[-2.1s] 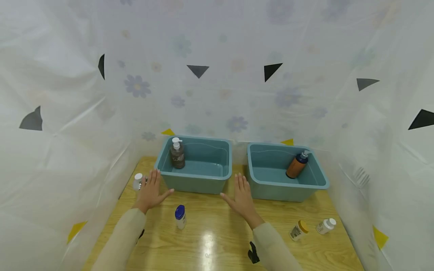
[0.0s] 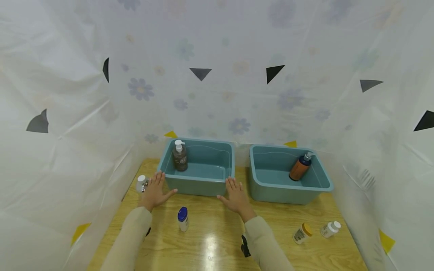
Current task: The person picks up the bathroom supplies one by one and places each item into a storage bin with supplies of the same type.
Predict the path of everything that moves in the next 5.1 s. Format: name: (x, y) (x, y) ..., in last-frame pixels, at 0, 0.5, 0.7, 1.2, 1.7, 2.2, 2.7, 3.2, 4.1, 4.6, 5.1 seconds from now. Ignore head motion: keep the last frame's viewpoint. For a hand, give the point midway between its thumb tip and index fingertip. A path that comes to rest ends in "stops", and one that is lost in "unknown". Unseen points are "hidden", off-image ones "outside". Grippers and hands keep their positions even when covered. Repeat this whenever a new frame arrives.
teal plastic storage bin: (197, 166) (197, 167) (197, 168) (197, 168) (197, 169) (197, 170) (197, 171) (197, 171) (196, 174) stops
right hand: (225, 188) (224, 187) (225, 189) (225, 190) (225, 192) (225, 193) (225, 194) (225, 195) (225, 198) (225, 200) (226, 203)

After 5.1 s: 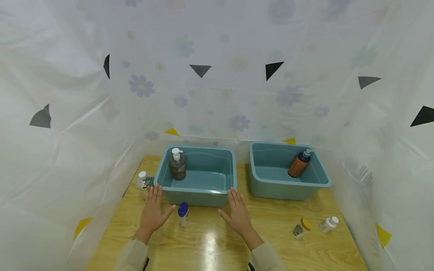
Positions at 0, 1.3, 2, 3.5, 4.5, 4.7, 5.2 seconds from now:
left hand: (169, 197) (168, 200) (168, 200) (183, 210) (186, 211) stops
right hand: (226, 200) (226, 205) (226, 202) (225, 185) stops

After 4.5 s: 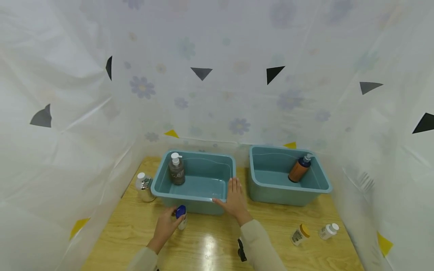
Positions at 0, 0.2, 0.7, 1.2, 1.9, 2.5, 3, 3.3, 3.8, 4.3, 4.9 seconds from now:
small white bottle with blue cap: (182, 218) (182, 218) (181, 218) (182, 218) (180, 221) (183, 216) (187, 204) (188, 196) (188, 184) (190, 174) (189, 171)
left hand: (184, 214) (183, 214) (184, 214) (185, 215) (182, 217) (184, 211) (189, 199) (190, 189) (191, 178) (192, 167) (192, 163)

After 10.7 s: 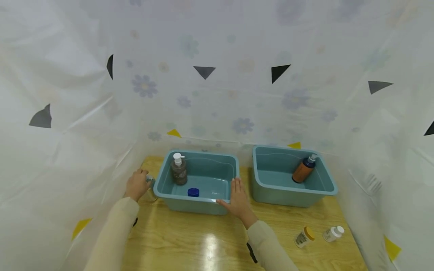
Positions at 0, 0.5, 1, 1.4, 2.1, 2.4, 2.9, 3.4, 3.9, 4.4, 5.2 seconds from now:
shiny silver bottle with white pump: (150, 188) (150, 188) (152, 189) (153, 190) (151, 194) (152, 197) (151, 201) (151, 204) (151, 208) (150, 212) (147, 204)
left hand: (150, 178) (150, 177) (149, 179) (148, 180) (148, 183) (148, 184) (147, 188) (146, 191) (146, 198) (144, 201) (139, 193)

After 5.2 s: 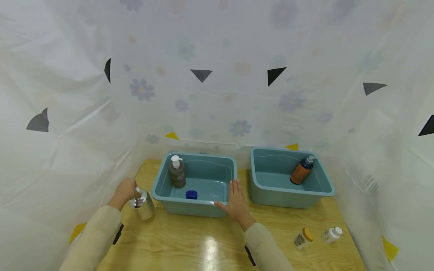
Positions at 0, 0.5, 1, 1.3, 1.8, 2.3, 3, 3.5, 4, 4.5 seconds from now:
shiny silver bottle with white pump: (142, 205) (139, 195) (140, 188) (139, 185) (140, 177) (142, 171) (156, 168) (167, 170) (175, 176) (174, 183)
left hand: (137, 195) (133, 185) (134, 177) (134, 173) (135, 167) (137, 158) (151, 154) (163, 156) (168, 165) (171, 172)

